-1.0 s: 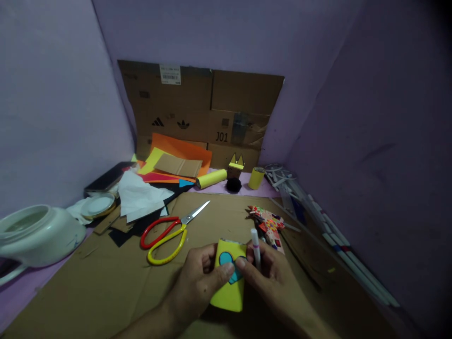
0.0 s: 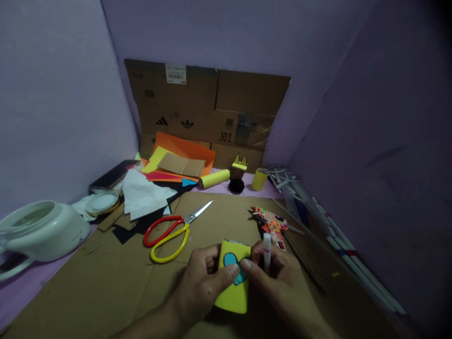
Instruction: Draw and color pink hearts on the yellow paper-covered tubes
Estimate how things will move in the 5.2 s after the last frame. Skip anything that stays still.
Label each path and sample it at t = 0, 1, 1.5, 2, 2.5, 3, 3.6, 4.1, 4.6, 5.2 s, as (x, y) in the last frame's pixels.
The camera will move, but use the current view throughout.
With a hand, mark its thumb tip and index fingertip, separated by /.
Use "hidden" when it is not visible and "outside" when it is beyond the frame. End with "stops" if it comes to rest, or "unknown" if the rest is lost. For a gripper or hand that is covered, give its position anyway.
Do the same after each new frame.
white marker with pink and purple ends: (267, 253) (290, 239) (285, 239) (282, 237) (291, 261) (287, 279) (286, 280) (285, 273) (286, 267) (287, 264)
left hand: (244, 267)/(244, 266) (243, 256)/(237, 264) (244, 257)/(240, 266) (243, 259)/(238, 268) (245, 262)/(245, 267) (244, 269)/(246, 270) (248, 272)/(247, 273) (247, 271)/(248, 269) (246, 267)/(246, 270) (244, 264)/(245, 267)
right hand: (242, 258)/(256, 271) (302, 222)/(278, 235) (292, 223)/(275, 235) (273, 227)/(274, 244) (259, 253)/(254, 255) (247, 268)/(240, 269) (246, 269)/(238, 270) (247, 261)/(241, 265) (250, 255)/(245, 260) (252, 253)/(248, 259)

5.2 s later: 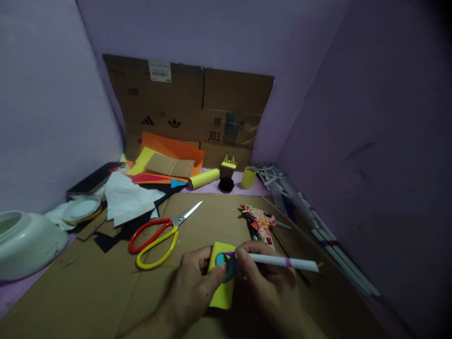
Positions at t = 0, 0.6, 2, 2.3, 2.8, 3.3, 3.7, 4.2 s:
white marker with pink and purple ends: (273, 261) (272, 262) (272, 266) (272, 266) (277, 258) (277, 268) (277, 274) (277, 277)
left hand: (232, 264)/(233, 267) (229, 261)/(227, 267) (226, 258)/(225, 267) (226, 259)/(225, 267) (223, 256)/(222, 264) (225, 259)/(223, 267) stops
right hand: (239, 252)/(236, 259) (239, 252)/(235, 263) (238, 256)/(234, 263) (237, 256)/(233, 264) (243, 248)/(239, 255) (239, 257)/(234, 264) (241, 261)/(241, 268) (240, 264)/(240, 270)

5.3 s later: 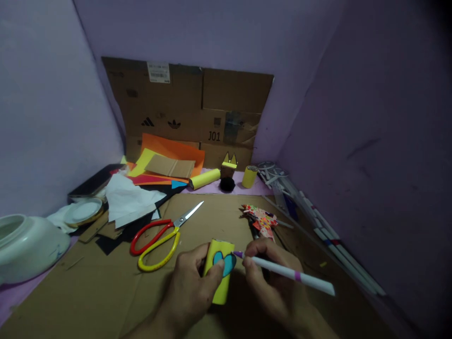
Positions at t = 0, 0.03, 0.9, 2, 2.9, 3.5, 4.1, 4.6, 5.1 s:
yellow paper-covered tube with blue heart: (220, 272) (221, 271) hidden (211, 246) (211, 246) (211, 246) (210, 256) (222, 270) (223, 269)
white marker with pink and purple ends: (284, 271) (287, 268) (247, 258) (263, 255) (259, 255) (258, 254) (239, 235) (253, 240) (252, 244)
right hand: (246, 257)/(247, 263) (246, 255)/(248, 260) (238, 248)/(243, 275) (261, 256)/(255, 274) (243, 256)/(239, 254) (247, 251)/(242, 259) (217, 246)/(233, 248) (229, 255)/(249, 256) (227, 255)/(244, 266)

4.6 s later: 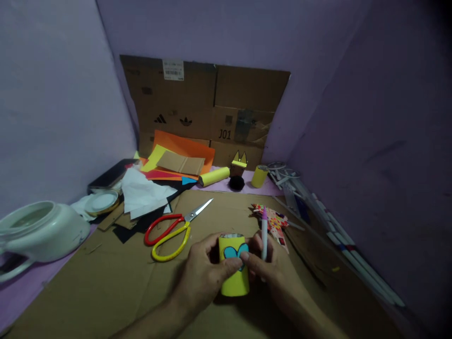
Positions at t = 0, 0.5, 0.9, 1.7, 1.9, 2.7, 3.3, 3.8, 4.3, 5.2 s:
yellow paper-covered tube with blue heart: (234, 265) (233, 264) (232, 266) (231, 265) (230, 265) (233, 267) (234, 268) (232, 268) (232, 270) (231, 274)
white marker with pink and purple ends: (264, 238) (263, 243) (276, 242) (282, 246) (281, 246) (269, 243) (265, 239) (264, 241) (269, 240) (267, 244)
left hand: (245, 257)/(240, 240) (243, 261)/(236, 235) (241, 258)/(238, 240) (239, 255)/(238, 242) (239, 255)/(237, 242) (242, 257)/(243, 249) (236, 257)/(237, 259) (233, 257)/(237, 258) (242, 267)/(239, 256) (239, 269)/(241, 261)
right hand: (240, 251)/(260, 253) (238, 251)/(255, 263) (241, 250)/(250, 253) (244, 251)/(270, 269) (243, 253)/(270, 270) (240, 254)/(262, 260) (239, 255)/(261, 261) (237, 256)/(261, 264) (236, 258)/(266, 263) (235, 261)/(264, 267)

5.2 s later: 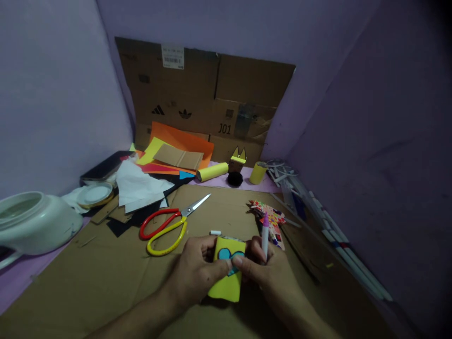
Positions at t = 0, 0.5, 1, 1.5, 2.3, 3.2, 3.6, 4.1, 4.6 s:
yellow paper-covered tube with blue heart: (228, 269) (224, 265) (223, 261) (221, 258) (224, 262) stops
white marker with pink and purple ends: (265, 240) (299, 234) (285, 239) (268, 242) (290, 274) (284, 270) (284, 267) (287, 263) (288, 265)
left hand: (236, 265)/(238, 257) (232, 260)/(231, 259) (231, 255)/(230, 254) (229, 251)/(226, 253) (233, 255)/(231, 254) (235, 255)/(233, 258) stops
right hand: (232, 257)/(261, 263) (294, 220)/(283, 239) (270, 232)/(261, 240) (265, 231)/(267, 206) (252, 256)/(248, 256) (247, 259)/(244, 262) (247, 258)/(243, 261) (251, 250)/(248, 257) (251, 252)/(248, 258)

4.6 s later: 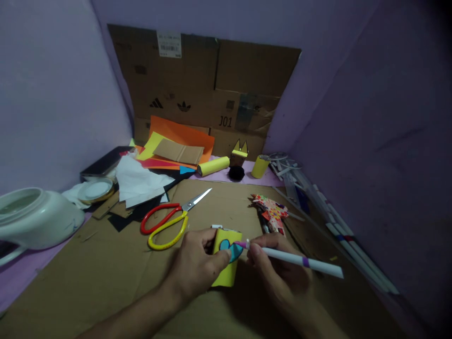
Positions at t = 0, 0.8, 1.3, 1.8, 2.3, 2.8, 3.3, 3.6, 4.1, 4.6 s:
yellow paper-covered tube with blue heart: (227, 258) (226, 257) (231, 266) (230, 267) (230, 265) (230, 264) (229, 263) (229, 261) (228, 259) (226, 255)
white marker with pink and purple ends: (291, 259) (309, 264) (286, 268) (284, 272) (282, 263) (283, 255) (284, 250) (283, 250) (283, 256) (309, 272)
left hand: (237, 249)/(233, 252) (234, 250)/(232, 251) (241, 263)/(240, 261) (236, 262)/(233, 266) (246, 263)/(237, 264) (243, 260)/(238, 262) (238, 256)/(236, 258) (237, 255)/(238, 255) (238, 253)/(238, 253) (238, 248)/(234, 248)
right hand: (253, 247)/(250, 253) (274, 236)/(265, 224) (250, 254)/(242, 261) (247, 261)/(239, 270) (247, 252)/(241, 261) (252, 246)/(245, 254) (254, 241)/(247, 250) (254, 239)/(247, 249) (252, 243)/(246, 253) (271, 237)/(264, 231)

